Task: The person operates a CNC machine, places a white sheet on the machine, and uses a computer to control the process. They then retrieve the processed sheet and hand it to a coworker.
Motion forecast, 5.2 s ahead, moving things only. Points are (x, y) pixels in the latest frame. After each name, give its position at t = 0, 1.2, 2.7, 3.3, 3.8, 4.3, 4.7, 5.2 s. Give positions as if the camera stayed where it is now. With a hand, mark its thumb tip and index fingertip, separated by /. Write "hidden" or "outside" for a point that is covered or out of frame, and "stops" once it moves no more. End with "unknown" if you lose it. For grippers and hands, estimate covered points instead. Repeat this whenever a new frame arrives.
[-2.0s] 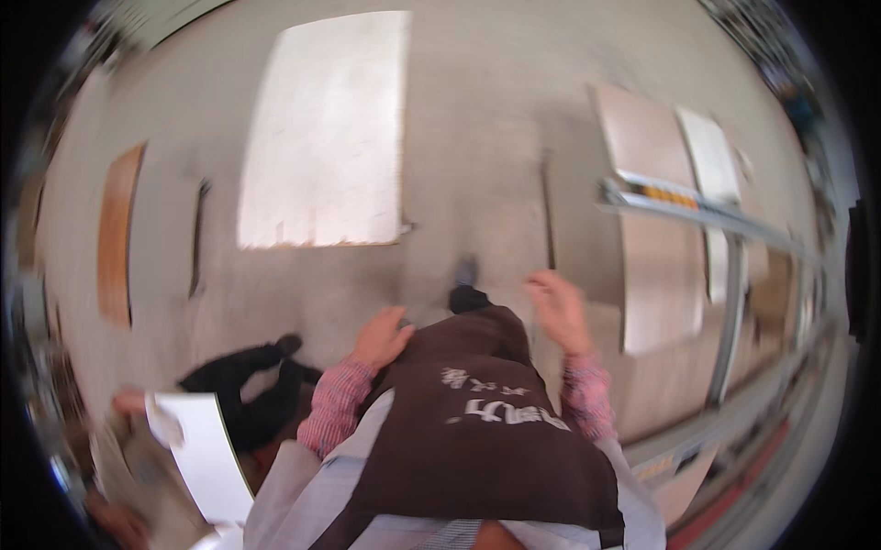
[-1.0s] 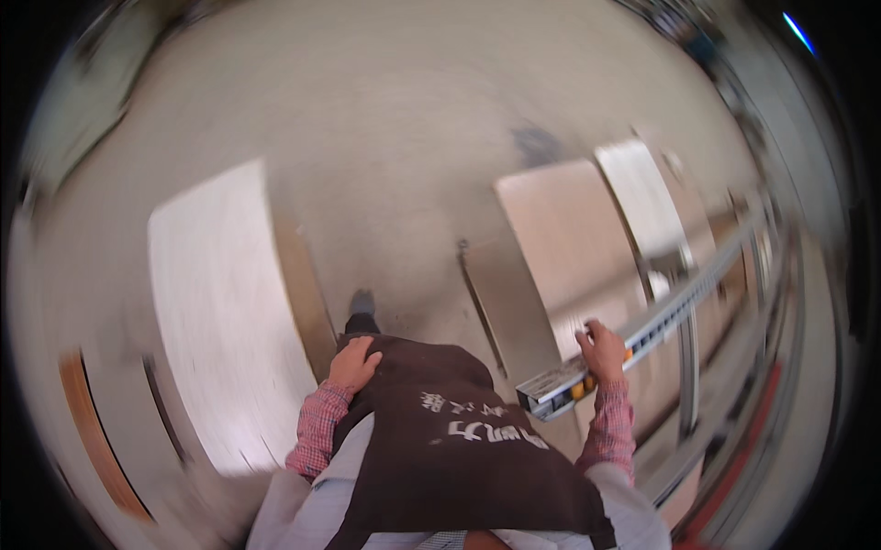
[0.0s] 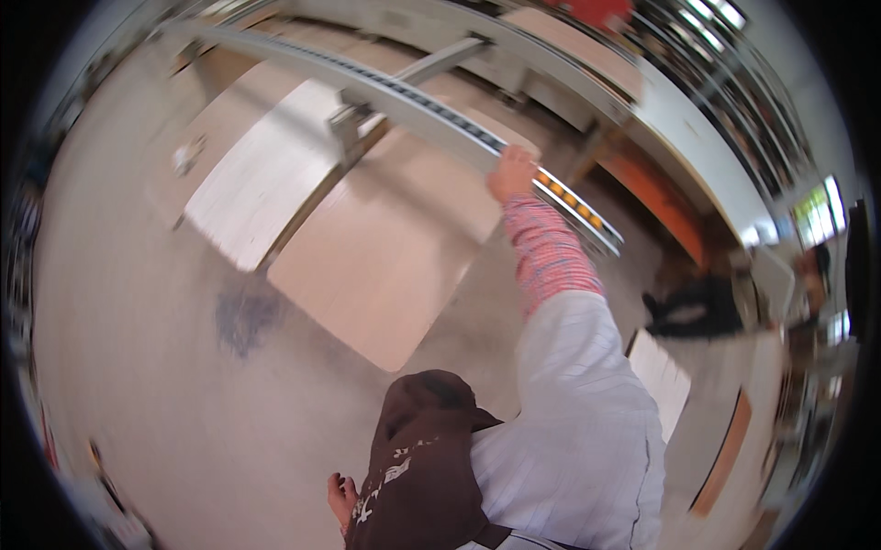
white work glove with yellow cuff: (186, 155) (186, 155) (186, 155) (186, 155) (184, 157) (186, 147) (115, 119) (97, 110)
white work glove with yellow cuff: (194, 146) (194, 146) (194, 146) (194, 146) (194, 145) (188, 144) (113, 125) (94, 118)
left hand: (348, 477)/(337, 472) (178, 355)/(181, 348) (118, 312)/(123, 317) (105, 284)/(107, 290) (108, 226)/(112, 233) (111, 187)/(113, 192) (115, 132)/(117, 131) (97, 127)/(99, 126)
right hand: (497, 169)/(509, 151) (226, 302)/(232, 296) (161, 201)/(165, 196) (146, 199)/(151, 200) (199, 185)/(211, 184) (196, 176)/(202, 179) (129, 135)/(133, 135) (105, 114)/(104, 119)

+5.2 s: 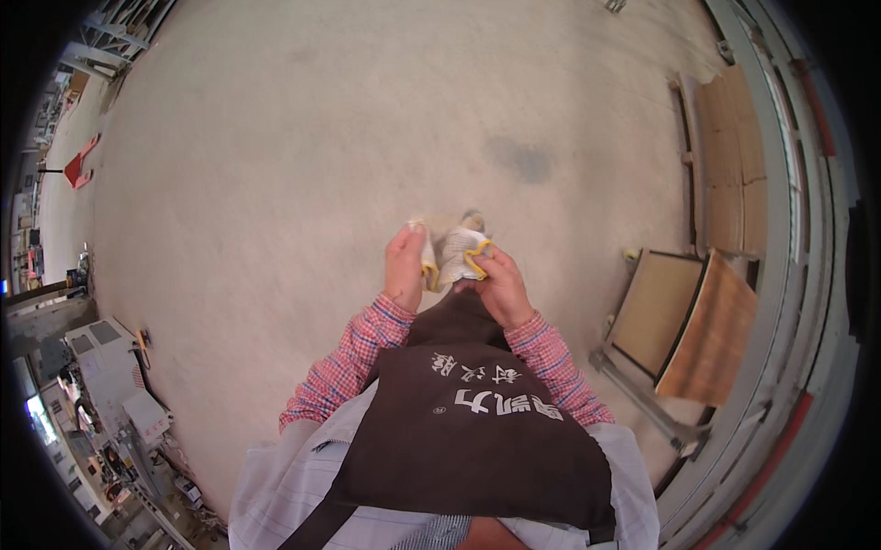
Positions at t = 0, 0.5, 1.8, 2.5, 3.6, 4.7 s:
white work glove with yellow cuff: (465, 252) (515, 7) outside outside outside hidden
white work glove with yellow cuff: (428, 258) (421, 18) outside outside hidden hidden
left hand: (418, 227)/(427, 230) (421, 70)/(411, 66) outside outside outside outside
right hand: (478, 253)/(461, 240) (531, 49)/(516, 40) outside outside outside outside

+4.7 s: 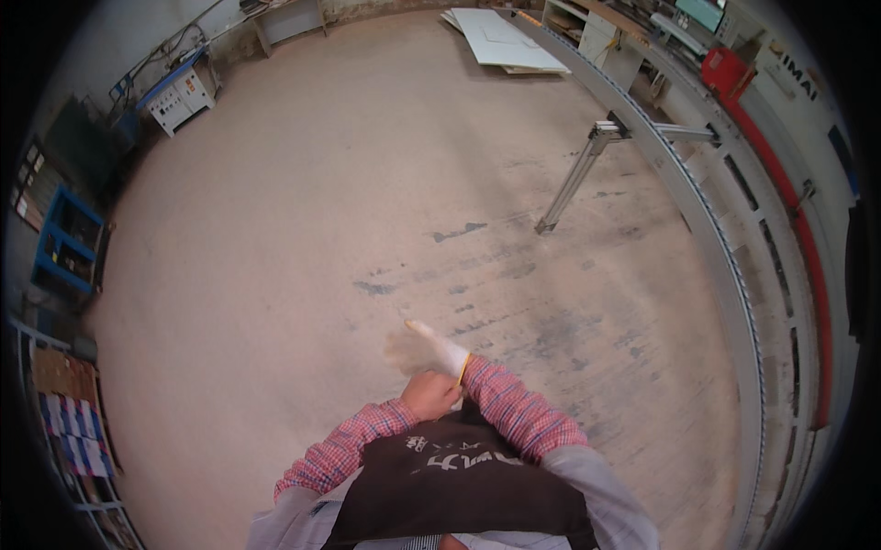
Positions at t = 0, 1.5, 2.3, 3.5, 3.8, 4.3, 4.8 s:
white work glove with yellow cuff: (429, 352) (454, 38) (513, 16) (608, 17) (629, 21) (647, 37) (647, 37)
white work glove with yellow cuff: hidden (432, 33) (503, 14) (616, 11) (631, 16) (656, 32) (655, 42)
left hand: (460, 391)/(452, 393) (419, 24)/(436, 28) (506, 13)/(508, 19) (607, 6)/(609, 6) (626, 14)/(628, 12) (655, 22)/(661, 33) (654, 40)/(657, 47)
right hand: (404, 327)/(385, 341) (442, 27)/(436, 35) (504, 8)/(506, 15) (610, 14)/(610, 17) (631, 18)/(630, 20) (644, 29)/(645, 33) (645, 31)/(646, 34)

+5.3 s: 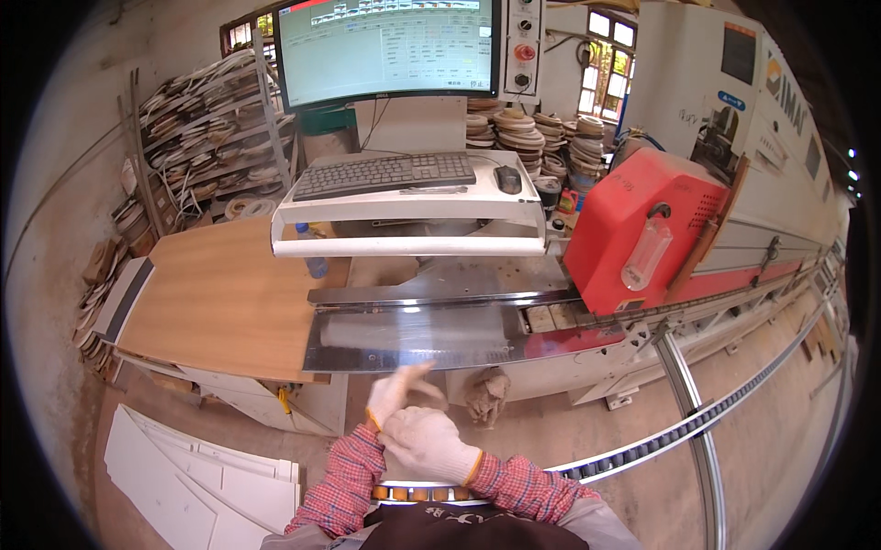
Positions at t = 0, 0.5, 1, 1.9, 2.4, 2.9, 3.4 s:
white work glove with yellow cuff: (431, 443) (415, 460) (429, 444) (524, 214) (522, 188) stops
white work glove with yellow cuff: (399, 389) (385, 407) (373, 382) (339, 362) stops
left hand: (415, 375)/(428, 378) (409, 387)/(422, 407) (362, 339)/(390, 350) (362, 341)/(355, 334) (364, 349)/(355, 343) stops
right hand: (387, 436)/(396, 434) (376, 463)/(380, 449) (383, 451)/(389, 444) (489, 200)/(497, 190) (495, 177)/(509, 172) (499, 176)/(506, 172) (498, 174)/(501, 172)

